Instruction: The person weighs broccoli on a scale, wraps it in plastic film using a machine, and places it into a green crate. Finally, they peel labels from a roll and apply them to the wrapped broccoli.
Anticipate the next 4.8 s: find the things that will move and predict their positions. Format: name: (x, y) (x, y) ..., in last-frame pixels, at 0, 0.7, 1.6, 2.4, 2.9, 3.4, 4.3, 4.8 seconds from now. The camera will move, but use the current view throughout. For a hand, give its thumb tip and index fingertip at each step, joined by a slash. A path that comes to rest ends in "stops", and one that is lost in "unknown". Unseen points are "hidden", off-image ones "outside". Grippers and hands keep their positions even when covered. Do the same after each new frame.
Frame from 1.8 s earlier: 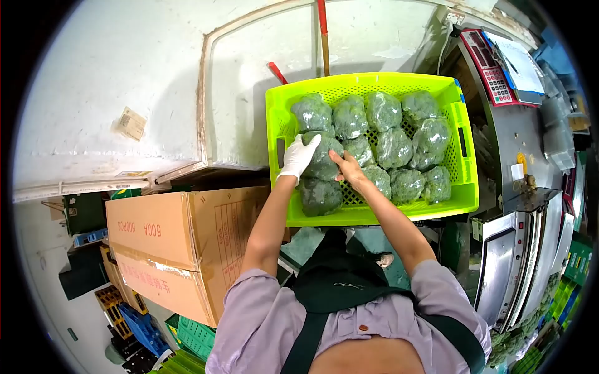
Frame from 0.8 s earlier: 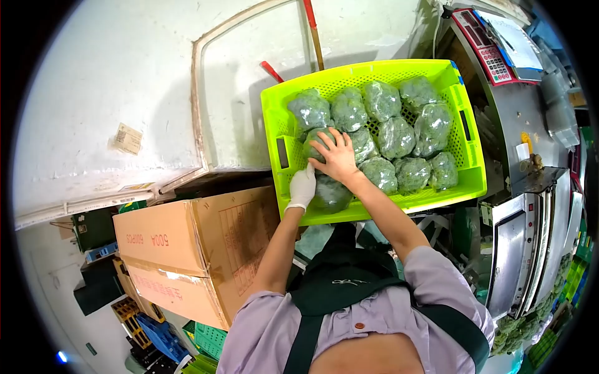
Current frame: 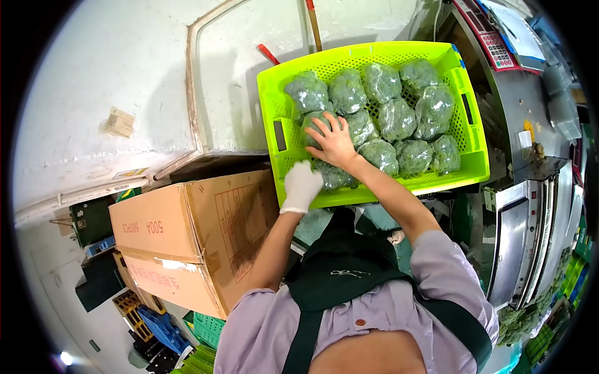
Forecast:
plastic-wrapped broccoli: (318, 130) (314, 139) hidden (318, 143) stops
strip of white and orange labels: hidden hidden hidden hidden hidden (399, 216) (461, 278) (462, 254)
left hand: (315, 173)/(308, 169) (318, 167)/(310, 171) (338, 126)/(325, 111) (385, 190)/(384, 177) (376, 194)/(367, 185) (387, 193)/(379, 188) (427, 273)/(418, 270) (342, 236)/(333, 246)
right hand: (309, 148)/(309, 129) (310, 158)/(306, 139) (441, 260)/(441, 258) (407, 220)/(410, 220) (402, 199)/(405, 202) (403, 217)/(405, 215) (487, 275)/(486, 266) (524, 250)/(523, 240)

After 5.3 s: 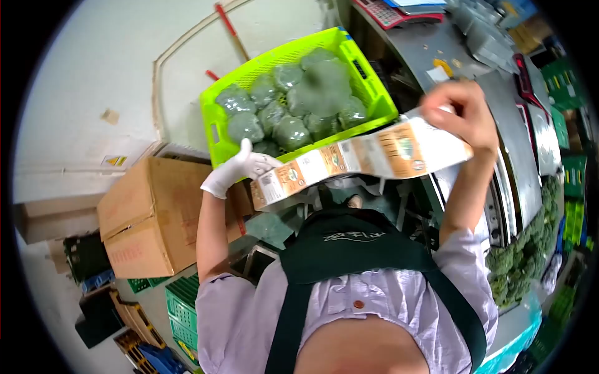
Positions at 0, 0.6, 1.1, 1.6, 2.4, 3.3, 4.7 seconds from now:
strip of white and orange labels: (356, 157) (378, 208) (352, 173) (397, 188) (289, 154) (224, 160) (219, 165)
left hand: (252, 147)/(275, 162) (363, 99)/(380, 104) (364, 93)/(375, 74) (391, 197)/(384, 132) (287, 154)/(285, 155) (218, 161)/(224, 162) (213, 165)/(220, 165)
right hand: (429, 117)/(425, 109) (339, 196)/(319, 165) (367, 173)/(362, 148) (399, 192)/(399, 182) (299, 124)/(304, 126) (233, 89)/(245, 82) (222, 117)/(216, 99)

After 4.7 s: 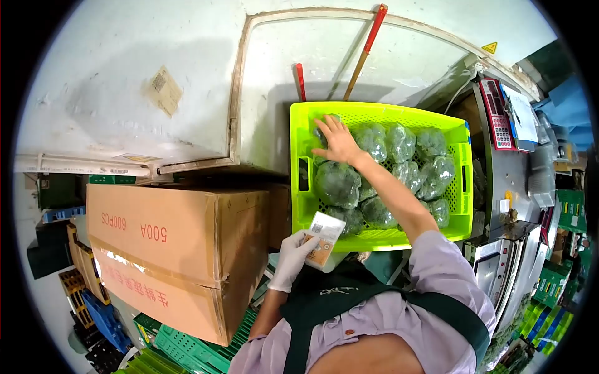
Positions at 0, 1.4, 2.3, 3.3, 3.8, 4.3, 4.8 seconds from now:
strip of white and orange labels: (323, 240) (350, 216) (390, 233) (390, 225) (400, 217) (386, 218) (407, 233)
white and orange sticker label: hidden hidden (434, 139) (409, 141) stops
white and orange sticker label: hidden hidden hidden hidden (444, 147) (434, 138) (464, 149)
left hand: (317, 239)/(319, 237) (350, 227)/(347, 222) (391, 238)/(387, 227) (390, 232)/(385, 218) (399, 221)/(396, 209) (386, 225)/(383, 215) (407, 233)/(408, 213)
right hand: (317, 152)/(318, 123) (353, 147)/(358, 129) (438, 136)/(440, 138) (415, 197)/(405, 183) (449, 143)/(450, 141) (426, 137)/(439, 125) (423, 224)/(421, 218)

